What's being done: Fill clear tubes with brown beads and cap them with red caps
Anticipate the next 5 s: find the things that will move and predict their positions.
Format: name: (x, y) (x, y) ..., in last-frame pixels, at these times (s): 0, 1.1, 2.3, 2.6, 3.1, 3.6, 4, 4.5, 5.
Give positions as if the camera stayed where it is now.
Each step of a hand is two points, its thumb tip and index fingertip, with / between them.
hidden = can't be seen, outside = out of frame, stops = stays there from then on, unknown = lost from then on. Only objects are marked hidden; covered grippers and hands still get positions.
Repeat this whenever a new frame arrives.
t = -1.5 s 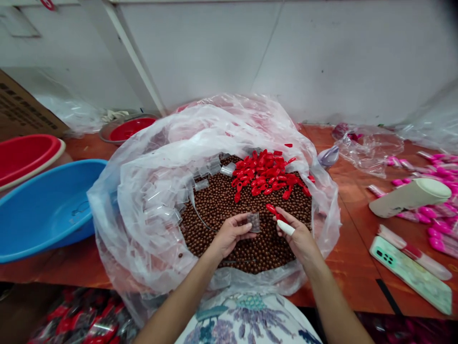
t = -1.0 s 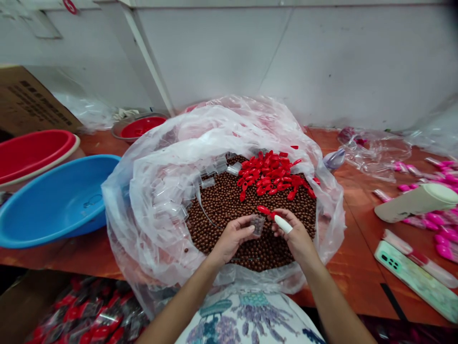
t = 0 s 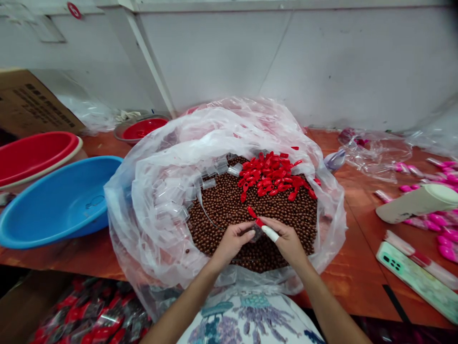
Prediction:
clear plastic tube: (256, 233) (249, 246) (244, 240) (234, 232) (236, 233) (243, 238) (241, 233) (246, 242) (245, 252)
red flip cap: (258, 221) (250, 232) (245, 225) (233, 218) (234, 219) (245, 222) (242, 217) (246, 229) (244, 237)
left hand: (256, 233)/(260, 223) (248, 224)/(261, 234) (235, 216)/(255, 222) (222, 208)/(246, 210) (220, 210)/(244, 206) (234, 214)/(252, 211) (233, 210)/(252, 209) (242, 222)/(252, 216) (235, 231)/(253, 227)
right hand: (265, 231)/(259, 219) (255, 254)/(257, 226) (258, 243)/(256, 219) (278, 233)/(265, 226) (271, 229)/(264, 220) (253, 227)/(246, 224) (243, 248)/(250, 212) (248, 250)/(244, 225) (251, 266)/(247, 238)

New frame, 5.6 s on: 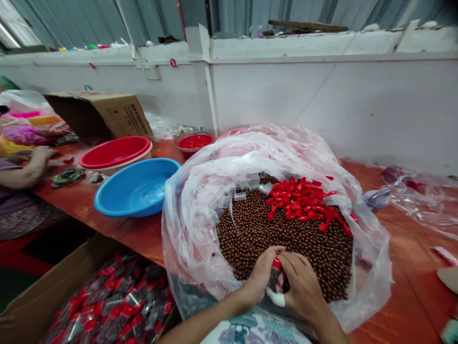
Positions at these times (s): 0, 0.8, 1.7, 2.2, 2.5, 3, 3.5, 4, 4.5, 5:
clear plastic tube: (274, 278) (330, 235) stops
red flip cap: (276, 264) (339, 237) stops
clear plastic tube: hidden (244, 198) (282, 229) (279, 229) (275, 226) (271, 224) (285, 235) (282, 240) (281, 241) (280, 249)
red flip cap: hidden hidden hidden hidden (291, 211) (293, 214) (299, 230) (284, 232) (279, 232) (277, 237)
left hand: (274, 250)/(285, 250) (243, 201)/(247, 197) (283, 240)/(285, 224) (284, 240)/(280, 219) (279, 236)/(272, 215) (279, 233)/(273, 220) (281, 236)/(284, 230) (285, 245)/(287, 237) (282, 243)/(282, 236) (267, 227)/(282, 236)
right hand: (279, 286)/(276, 258) (308, 254)/(301, 240) (315, 259)/(302, 241) (311, 241)/(301, 227) (301, 224)/(291, 211) (295, 222)/(292, 213) (301, 231)/(295, 222) (291, 241)/(287, 231) (281, 253)/(285, 231) (281, 260)/(282, 237)

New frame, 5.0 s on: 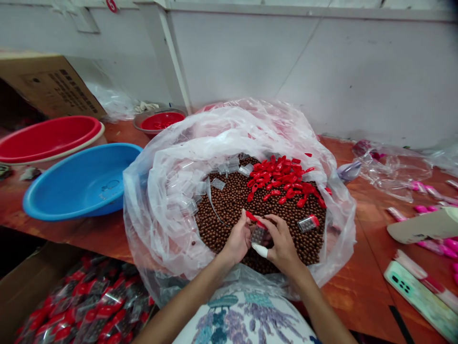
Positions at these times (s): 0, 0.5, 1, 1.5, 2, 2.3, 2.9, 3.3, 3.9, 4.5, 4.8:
clear plastic tube: (258, 234) (254, 241) (254, 244) (310, 224) (316, 229) stops
red flip cap: (256, 221) (255, 228) (258, 233) (290, 233) (325, 234) stops
clear plastic tube: (218, 183) (218, 183) (218, 183) (235, 198) (253, 214) (257, 215) (269, 217) (270, 225) (270, 228) (270, 231) (269, 237)
red flip cap: hidden hidden hidden hidden (281, 199) (280, 206) (297, 211) (282, 215) (280, 218) (279, 223) (269, 222)
left hand: (245, 212)/(262, 219) (255, 218)/(264, 229) (255, 220)/(264, 220) (223, 188)/(223, 184) (252, 215)/(255, 209) (258, 216)/(261, 211) (267, 218)/(268, 210) (268, 230)/(270, 219) (267, 232)/(270, 222) (268, 236)/(270, 226) (270, 239)/(272, 230)
right hand: (260, 241)/(261, 220) (259, 246)/(262, 222) (259, 248)/(260, 225) (300, 221)/(317, 206) (289, 207)/(278, 198) (295, 220)/(282, 206) (296, 219)/(297, 207) (288, 225)/(284, 212) (289, 224)/(284, 213) (282, 231)/(277, 217) (279, 234)/(273, 220)

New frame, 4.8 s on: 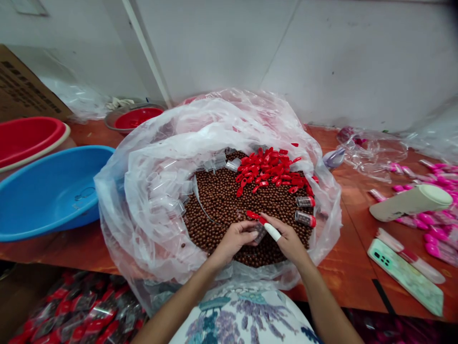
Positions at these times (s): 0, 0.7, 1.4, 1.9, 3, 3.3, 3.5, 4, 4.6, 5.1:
clear plastic tube: (258, 232) (255, 232) (250, 229) (252, 230) (247, 246) (250, 246) (251, 248) (300, 214) (301, 209) (301, 209)
red flip cap: (258, 217) (254, 219) (250, 217) (250, 217) (251, 232) (252, 233) (253, 235) (308, 210) (311, 212) (311, 212)
clear plastic tube: hidden hidden hidden hidden hidden hidden hidden hidden (187, 191) (244, 214)
left hand: (259, 234)/(261, 225) (256, 234)/(257, 225) (251, 233)/(252, 221) (254, 235)/(253, 221) (248, 220)/(259, 229) (250, 223)/(256, 242) (251, 225)/(260, 234) (198, 189)/(198, 181) (190, 193)/(190, 188) (244, 214)/(245, 211)
right hand: (269, 228)/(262, 215) (259, 241)/(261, 212) (276, 222)/(267, 211) (259, 240)/(258, 216) (251, 250)/(254, 222) (253, 251)/(252, 226) (252, 253)/(250, 228) (292, 219)/(310, 199) (277, 235)/(264, 219) (277, 232)/(264, 218)

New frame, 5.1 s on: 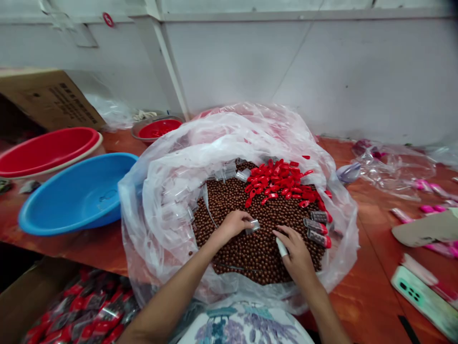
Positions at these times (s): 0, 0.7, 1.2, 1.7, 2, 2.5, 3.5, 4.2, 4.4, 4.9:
clear plastic tube: (253, 226) (252, 225) (262, 229) (275, 234) (278, 235) (280, 235) (274, 236) (271, 237) (268, 240) (269, 241)
red flip cap: hidden hidden (290, 205) (295, 233) (298, 234) (293, 229) (279, 223) (276, 226) stops
left hand: (253, 225)/(254, 222) (252, 226)/(255, 218) (262, 231)/(264, 225) (276, 238)/(274, 231) (278, 241)/(277, 232) (277, 243)/(278, 233) (272, 243)/(275, 230) (270, 245)/(271, 232) stops
right hand: (286, 248)/(273, 231) (286, 220)/(272, 204) (292, 214)/(292, 201) (302, 242)/(302, 231) (303, 244)/(304, 232) (299, 234)/(293, 228) (287, 230)/(281, 221) (277, 241)/(276, 223) (277, 243)/(274, 224) (269, 249)/(274, 225)

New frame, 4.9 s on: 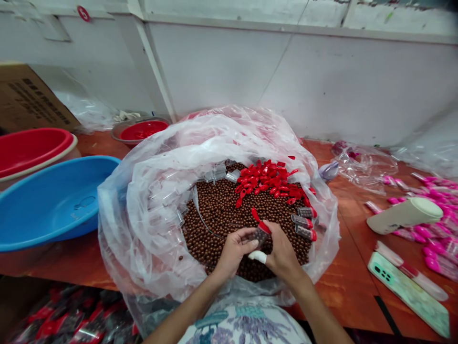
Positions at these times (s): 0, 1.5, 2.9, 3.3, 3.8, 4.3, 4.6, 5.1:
clear plastic tube: (260, 238) (286, 221) (290, 207) stops
red flip cap: (263, 226) (291, 211) (299, 209) stops
clear plastic tube: hidden hidden (250, 219) (261, 216) (264, 214) (265, 222) (260, 226) (259, 229)
red flip cap: hidden hidden (290, 219) (293, 226) (284, 222) (265, 208) (260, 215) (257, 219)
left hand: (260, 244)/(259, 231) (218, 200)/(220, 196) (252, 221)/(255, 215) (261, 221)/(263, 212) (264, 218)/(264, 209) (264, 228)/(265, 215) (263, 231)/(264, 220) (260, 234)/(261, 222)
right hand: (260, 246)/(264, 222) (280, 231)/(297, 210) (288, 224)/(287, 217) (291, 235)/(293, 224) (287, 235)/(287, 223) (276, 218)/(271, 210) (269, 225)/(265, 211) (257, 240)/(262, 214)

